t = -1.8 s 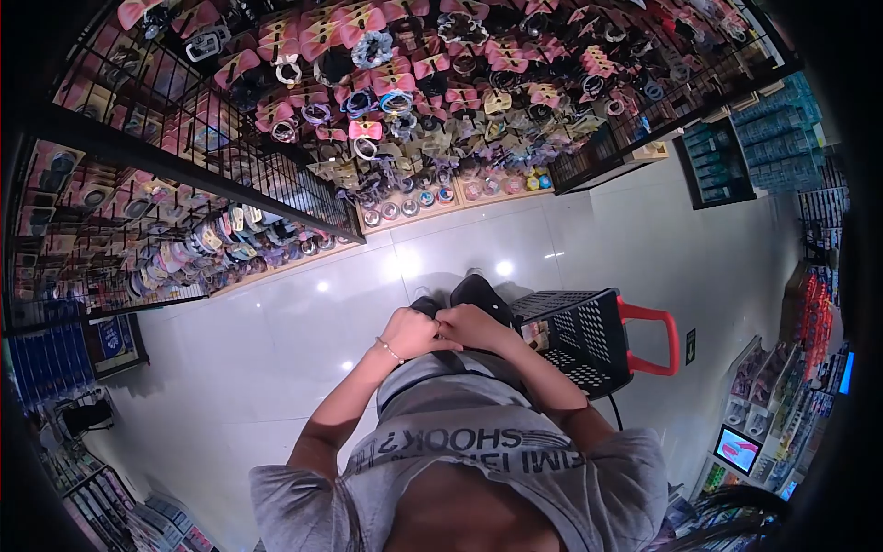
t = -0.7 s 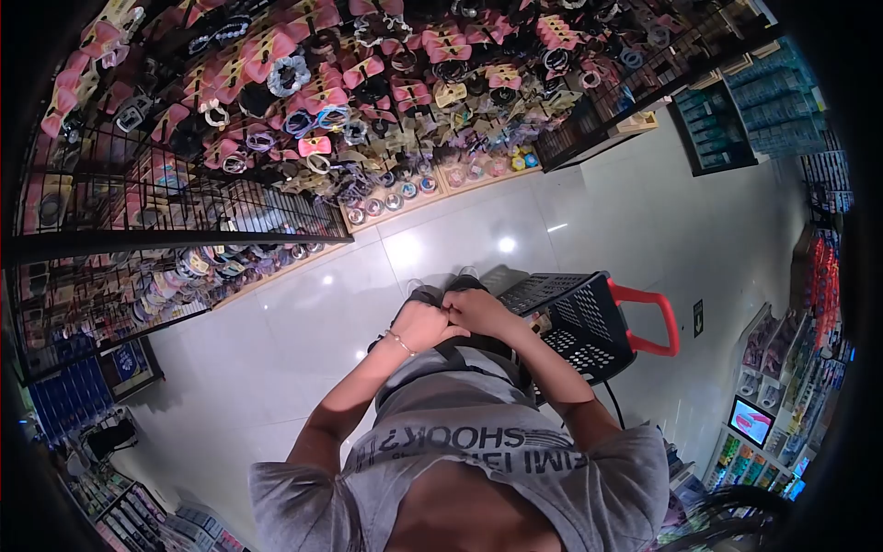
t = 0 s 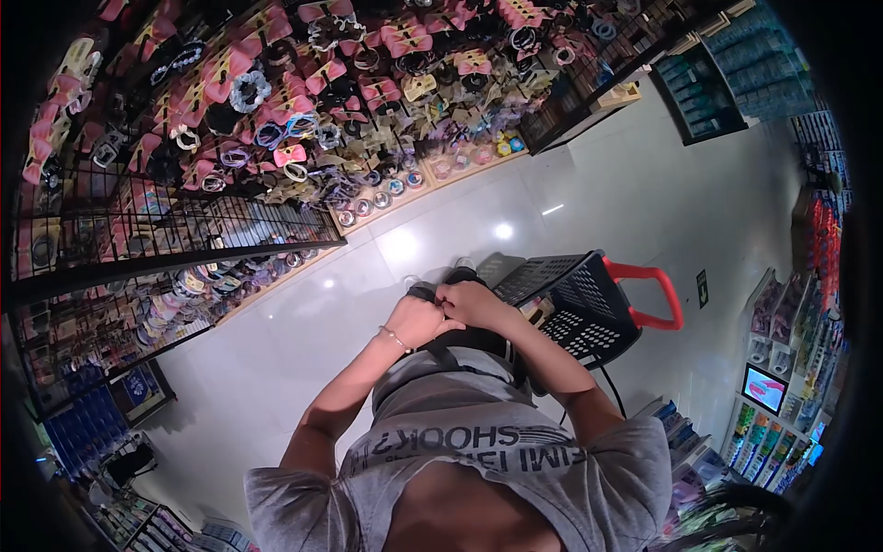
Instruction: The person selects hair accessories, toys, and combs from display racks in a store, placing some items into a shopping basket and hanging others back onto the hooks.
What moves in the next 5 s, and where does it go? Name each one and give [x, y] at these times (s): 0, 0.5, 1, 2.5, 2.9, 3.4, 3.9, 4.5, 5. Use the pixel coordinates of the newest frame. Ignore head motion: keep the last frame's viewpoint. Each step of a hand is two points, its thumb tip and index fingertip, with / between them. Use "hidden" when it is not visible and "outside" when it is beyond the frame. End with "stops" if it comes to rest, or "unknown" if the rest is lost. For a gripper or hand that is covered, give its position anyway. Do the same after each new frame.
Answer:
black shopping basket with red handle: [574, 309] [574, 309] [574, 309] [574, 309] [574, 309] [574, 309] [568, 312] [550, 295] [554, 259]
left hand: [461, 327]/[429, 324] [460, 331]/[437, 324] [452, 328]/[425, 318] [427, 369]/[408, 362] [472, 365]/[450, 358] [486, 342]/[477, 340] [531, 304]/[520, 280] [522, 284]/[525, 272] [521, 238]/[522, 232]
right hand: [444, 305]/[443, 299] [443, 303]/[447, 300] [437, 294]/[440, 295] [417, 349]/[416, 334] [456, 343]/[458, 330] [523, 328]/[523, 324] [575, 276]/[581, 280] [562, 253]/[565, 248] [564, 203]/[566, 205]

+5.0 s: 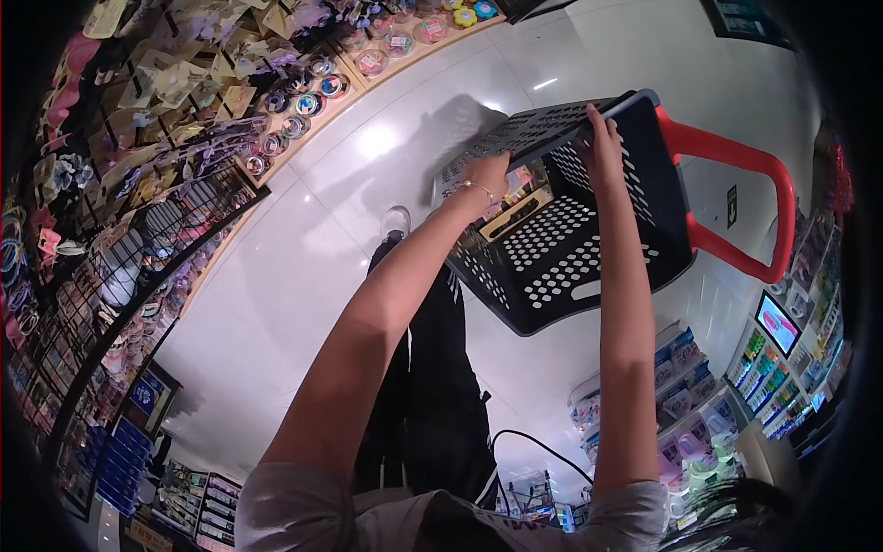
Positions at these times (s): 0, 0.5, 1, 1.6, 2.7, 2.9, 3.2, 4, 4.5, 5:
black logo hair claw on pink bow card: hidden [470, 195] [470, 195] hidden [481, 182] [481, 183] [487, 181] [511, 207] [515, 214] [535, 253]
black beaded hair claw on card: hidden hidden hidden hidden [491, 144] [491, 144] [491, 144] [491, 144] [492, 146] [527, 191]
left hand: [501, 175]/[504, 163] [496, 243]/[506, 231] [505, 269]/[505, 247] [499, 182]/[490, 183] [462, 174]/[450, 177] [459, 175]/[448, 177] [462, 171]/[459, 171] [490, 179]/[472, 171] [495, 170]/[486, 161] [533, 224]/[524, 212]
right hand: [587, 113]/[588, 114] [492, 228]/[491, 228] [465, 200]/[467, 204] [488, 200]/[482, 206] [481, 174]/[482, 167] [484, 175]/[486, 169] [486, 172]/[484, 169] [518, 206]/[516, 204] [524, 214]/[521, 211] [546, 262]/[543, 256]

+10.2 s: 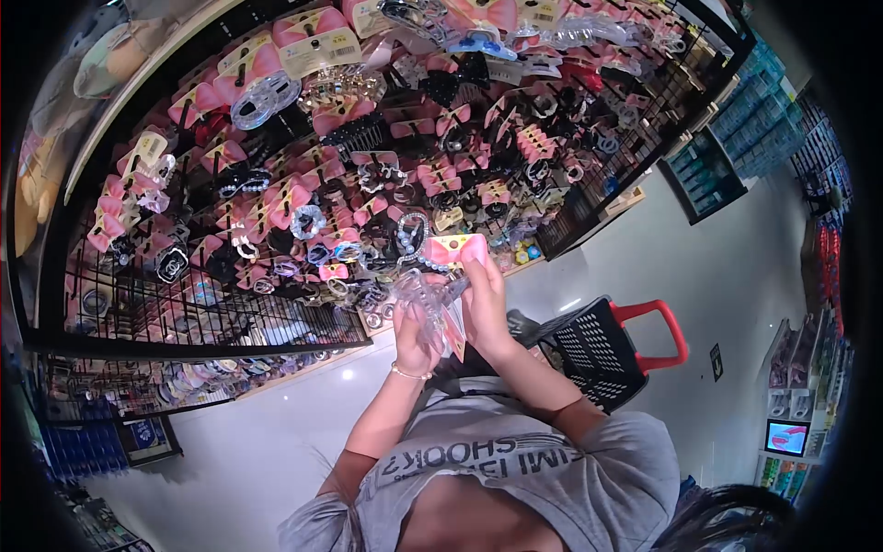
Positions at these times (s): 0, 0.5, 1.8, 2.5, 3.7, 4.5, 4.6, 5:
black beaded hair claw on card: [410, 241] [443, 270] [505, 251] [445, 251] [227, 211] [231, 191] stops
small translucent hair claw on pink bow card: [451, 262] [618, 188] [656, 74] hidden hidden hidden hidden hidden
large clear hair claw on pink bow card: [428, 308] [447, 321] [513, 297] [435, 309] [264, 269] [284, 280] [291, 284] [373, 275]
left hand: [408, 308]/[431, 279] [442, 323]/[448, 293] [527, 293]/[521, 277] [418, 309]/[447, 284] [231, 279]/[259, 235] [271, 276]/[269, 262] [283, 281]/[281, 267] [363, 278]/[354, 263]
right hand: [474, 252]/[454, 246] [636, 172]/[626, 165] [668, 65]/[663, 68] [473, 241]/[449, 218] [213, 189]/[201, 182] [254, 252]/[241, 217] [301, 288]/[295, 240] [403, 267]/[401, 247]

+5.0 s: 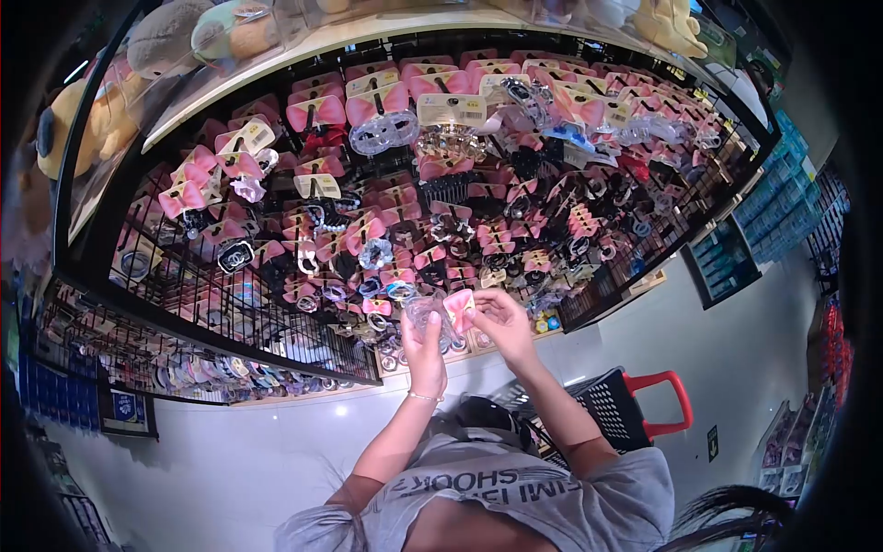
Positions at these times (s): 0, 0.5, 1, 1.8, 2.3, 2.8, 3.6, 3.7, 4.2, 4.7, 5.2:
large clear hair claw on pink bow card: [439, 315] [480, 296] [513, 302] [535, 320] [675, 160] [646, 130] [646, 141] hidden hidden hidden hidden
left hand: [435, 315]/[427, 300] [458, 310]/[456, 292] [502, 320]/[497, 309] [520, 334]/[516, 320] [527, 341]/[527, 324] [498, 360]/[498, 349] [495, 362]/[505, 358] [506, 356]/[517, 353] [564, 420]/[569, 410] [562, 455]/[559, 455] [537, 453]/[533, 454]
right hand: [472, 312]/[472, 294] [491, 262]/[492, 251] [527, 284]/[525, 270] [549, 305]/[551, 298] [682, 136]/[679, 126] [656, 109]/[652, 103] [677, 196]/[676, 184] [638, 264]/[633, 252] [560, 429]/[572, 410] [566, 457]/[564, 454] [541, 452]/[539, 451]

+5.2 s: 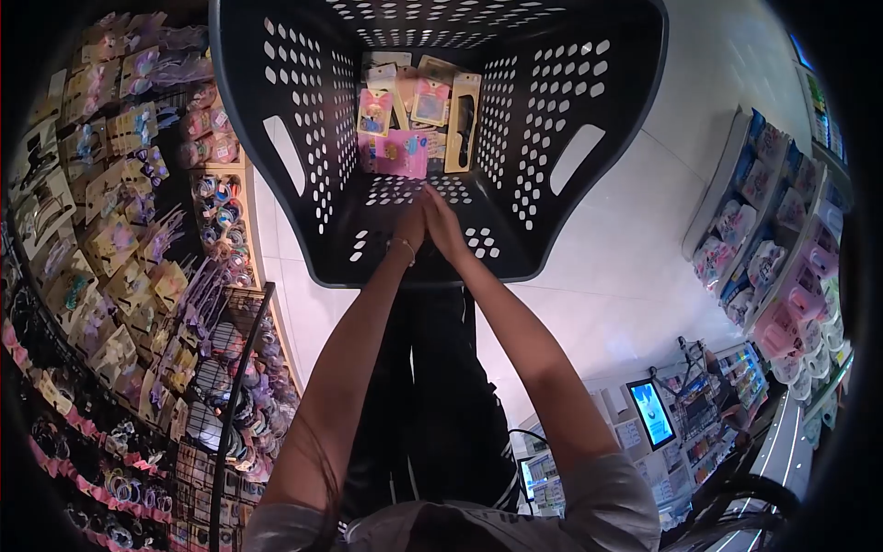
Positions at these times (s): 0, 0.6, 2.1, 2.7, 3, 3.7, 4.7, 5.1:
black shopping basket with red handle: [430, 131] [430, 131] [430, 131] [430, 131] [430, 131] [430, 131] [425, 184] [431, 249]
pink bow packet of dark hair ties: [373, 112] [373, 112] [379, 178] [336, 271] [335, 274] [305, 273] [264, 512] [377, 542]
pink bow packet of pastel hair ties: [430, 102] [430, 102] [415, 161] [383, 260] [383, 265] [356, 254] [291, 484] [394, 519]
left hand: [425, 200]/[427, 197] [403, 173]/[401, 172] [400, 193]/[371, 183] [367, 287]/[346, 274] [368, 293]/[349, 269] [344, 285]/[328, 262] [305, 509]/[276, 485] [405, 536]/[384, 520]
right hand: [425, 198]/[427, 187] [417, 164]/[419, 164] [426, 184]/[421, 180] [394, 290]/[399, 277] [393, 294]/[393, 270] [462, 189]/[513, 137] unknown

